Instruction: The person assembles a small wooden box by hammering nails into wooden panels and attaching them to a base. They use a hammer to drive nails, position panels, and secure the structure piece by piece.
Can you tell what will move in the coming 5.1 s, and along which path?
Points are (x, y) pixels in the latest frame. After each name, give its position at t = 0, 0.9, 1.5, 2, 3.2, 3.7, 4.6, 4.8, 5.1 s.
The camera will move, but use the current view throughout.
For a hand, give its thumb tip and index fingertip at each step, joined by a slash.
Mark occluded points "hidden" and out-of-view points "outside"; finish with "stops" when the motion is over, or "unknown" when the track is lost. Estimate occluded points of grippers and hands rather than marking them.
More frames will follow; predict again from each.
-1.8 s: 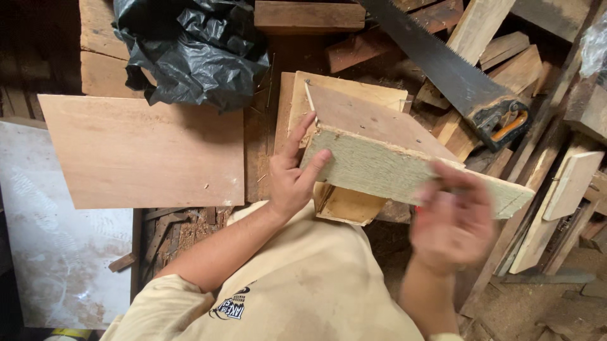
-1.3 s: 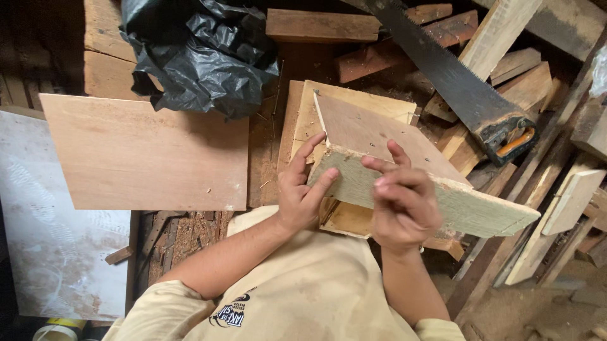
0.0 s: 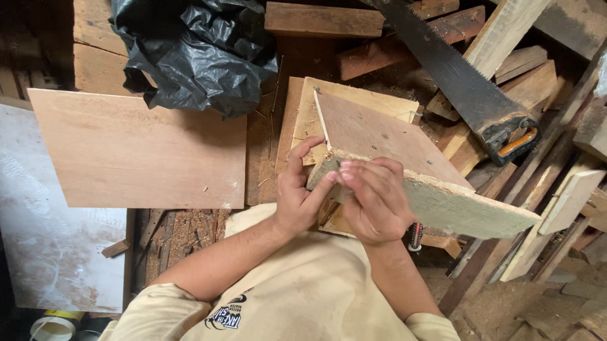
pale green plywood panel: (421, 199) (424, 199) (426, 200) (425, 198) (437, 199) (443, 211) (432, 217) (427, 219) (424, 220)
red claw hammer: (416, 235) (416, 235) (416, 235) (416, 235) (421, 203) (425, 201) (396, 278) (369, 257) (360, 251)
metal nail: (340, 167) (355, 177) (355, 175) (342, 167) (333, 169) hidden hidden (341, 183) (342, 181)
left hand: (333, 174)/(320, 137) (335, 171)/(330, 138) (334, 171)/(332, 140) (327, 168)/(322, 151) (335, 168)/(331, 166) (335, 164)/(335, 167) (336, 171)/(343, 170) stops
right hand: (341, 178)/(348, 178) (351, 174)/(359, 178) (346, 167)/(355, 169) (345, 163)/(345, 165) (415, 196)/(430, 194) (414, 197)/(427, 193) (377, 261)/(396, 243) (363, 249)/(375, 238) (364, 241)/(377, 237)

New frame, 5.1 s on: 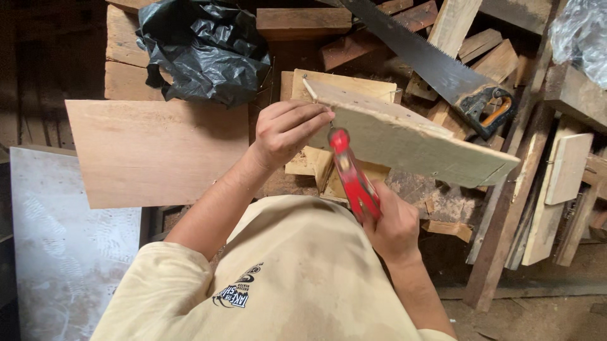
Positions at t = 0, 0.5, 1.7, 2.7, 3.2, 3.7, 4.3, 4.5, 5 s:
pale green plywood panel: (406, 145) (395, 158) (380, 161) (377, 178) (391, 189) (393, 194) (380, 193) stops
red claw hammer: (356, 180) (383, 188) (343, 175) (410, 193) (378, 201) (386, 206) (408, 209) (405, 210) (412, 197)
metal nail: (332, 124) (331, 116) (328, 120) (325, 154) (325, 157) (346, 161) (363, 145) stops
left hand: (322, 122)/(329, 112) (325, 113)/(327, 108) (322, 116)/(327, 110) (320, 146)/(323, 140) (323, 160)/(303, 138) (344, 167)/(322, 150) (363, 147)/(365, 135) (358, 144)/(366, 137) (356, 137)/(363, 136)
right hand: (365, 199)/(374, 187) (367, 196)/(373, 187) (360, 202)/(368, 184) (392, 211)/(401, 195) (372, 217)/(384, 199) (380, 223)/(391, 208) (392, 225)/(400, 213) (392, 223)/(404, 209) (399, 218)/(411, 205)

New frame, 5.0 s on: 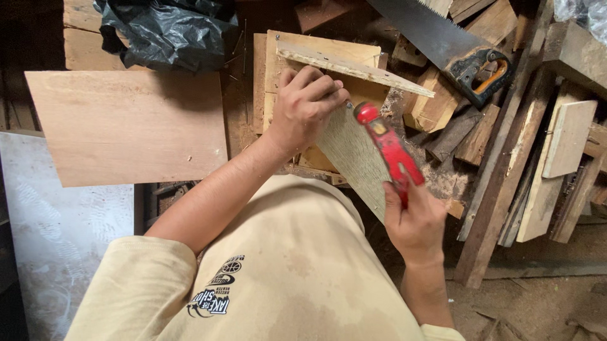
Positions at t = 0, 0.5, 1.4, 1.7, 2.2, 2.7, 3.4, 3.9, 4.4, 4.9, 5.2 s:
pale green plywood panel: (360, 156) (356, 159) (362, 143) (377, 105) (385, 105) (384, 106) (383, 106) (383, 103) (378, 110) (387, 106) (386, 106)
red claw hammer: (394, 156) (389, 157) (456, 121) (457, 64) (439, 69) (442, 78) (450, 80) (449, 80) (449, 87) (453, 73) (453, 71)
metal nail: (348, 104) (347, 105) (309, 114) (298, 80) (300, 97) (307, 105) (308, 103) (306, 99) (294, 106) stops
left hand: (337, 95)/(344, 93) (339, 96)/(342, 94) (298, 105)/(298, 110) (293, 80)/(291, 99) (297, 91)/(294, 108) (302, 98)/(295, 111) (303, 94)/(294, 112) (302, 91)/(297, 107) (292, 94)/(295, 102) stops
right hand: (384, 183)/(397, 168) (385, 180)/(394, 172) (405, 158)/(431, 158) (419, 111)/(454, 110) (414, 110)/(447, 103) (415, 115)/(448, 111) (414, 120)/(446, 101) (414, 120)/(447, 100) (415, 116)/(449, 100) (418, 106)/(454, 88) (418, 106)/(455, 89)

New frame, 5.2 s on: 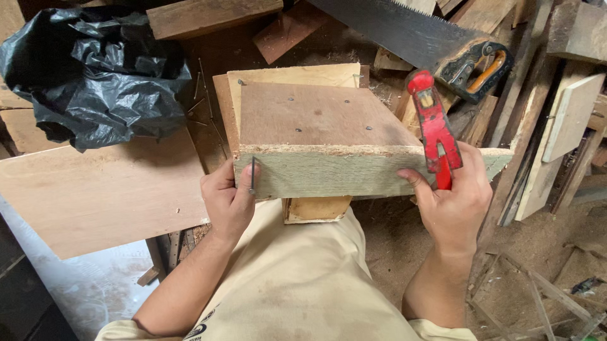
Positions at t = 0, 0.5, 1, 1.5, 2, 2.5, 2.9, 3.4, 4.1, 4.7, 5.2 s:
pale green plywood panel: (360, 172) (360, 171) (362, 173) (346, 201) (332, 200) (339, 207) (344, 203) (333, 205) (348, 182) (340, 182) (334, 195)
red claw hammer: (436, 131) (436, 131) (443, 165) (368, 256) (379, 197) (471, 305) outside (436, 302) (467, 278) (449, 266) (433, 271)
metal nail: (252, 175) (254, 174) (262, 164) (275, 163) (280, 156) (285, 162) (286, 153) (277, 169) (271, 162) (268, 161) (277, 166)
left hand: (253, 165)/(256, 165) (254, 164)/(256, 164) (257, 164)/(262, 165) (258, 173)/(264, 170) (264, 171)/(268, 173) (267, 172)/(269, 172) (273, 167)/(270, 179) (254, 176)/(267, 176) (256, 164)/(256, 182) (252, 167)/(263, 170) (255, 172)/(267, 175)
right hand: (397, 170)/(438, 152) (397, 168)/(440, 150) (420, 201)/(436, 183) (350, 260)/(349, 251) (371, 252)/(376, 239) (378, 260)/(380, 247) (398, 314)/(419, 300) (384, 300)/(402, 277) (409, 279)/(422, 254) (400, 274)/(413, 254) (384, 279)/(402, 258)

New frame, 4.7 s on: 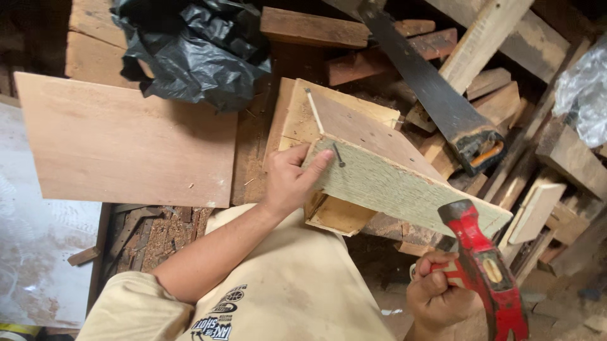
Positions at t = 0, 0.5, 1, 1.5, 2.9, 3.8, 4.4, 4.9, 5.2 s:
pale green plywood panel: (400, 186) (397, 193) (396, 193) (394, 194) (376, 196) (411, 191) (414, 183) (414, 189) (407, 196)
red claw hammer: (479, 269) (473, 267) (465, 268) (428, 243) (443, 236) (490, 265) (483, 245) (426, 242) (404, 233)
right hand: (440, 270)/(441, 260) (432, 269)/(437, 259) (425, 273)/(428, 263) (416, 266)/(419, 249) (405, 250)/(408, 237) (448, 258)/(448, 247) (450, 238)/(442, 245) (425, 249)/(418, 239) (396, 249)/(399, 241)

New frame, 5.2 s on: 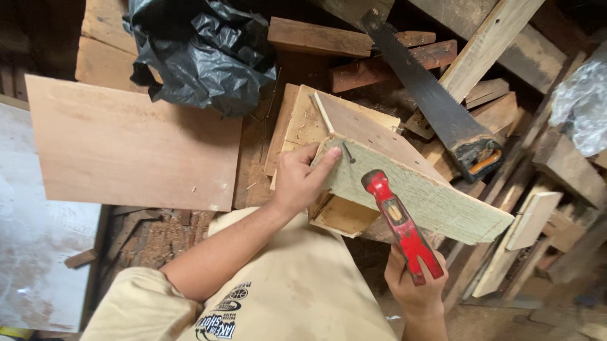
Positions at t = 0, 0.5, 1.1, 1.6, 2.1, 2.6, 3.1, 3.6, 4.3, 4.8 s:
pale green plywood panel: (408, 191) (397, 200) (393, 201) (395, 192) (413, 179) (420, 184) (420, 177) (433, 190) (405, 191) (403, 200)
red claw hammer: (404, 229) (474, 304) (448, 293) (474, 196) (495, 180) (519, 187) (504, 173) (417, 210) (453, 241) (477, 299)
metal nail: (348, 152) (354, 151) (355, 152) (360, 166) (342, 142) (346, 162) (352, 153) (356, 149) (359, 150) (362, 151)
left hand: (336, 152)/(327, 167) (338, 153)/(330, 161) (339, 155)/(335, 158) (343, 158)/(331, 165) (338, 143)/(318, 159) (346, 155)/(323, 165) (347, 145)/(336, 162) (344, 148)/(334, 168) (345, 151)/(341, 163) (344, 153)/(342, 159)
right hand: (396, 245)/(399, 237) (390, 245)/(401, 232) (385, 229)/(391, 216) (434, 218)/(459, 197) (440, 193)/(469, 181) (452, 191)/(481, 192) (461, 190)/(482, 177) (400, 228)/(409, 213) (418, 253)/(420, 253) (390, 235)/(395, 231)

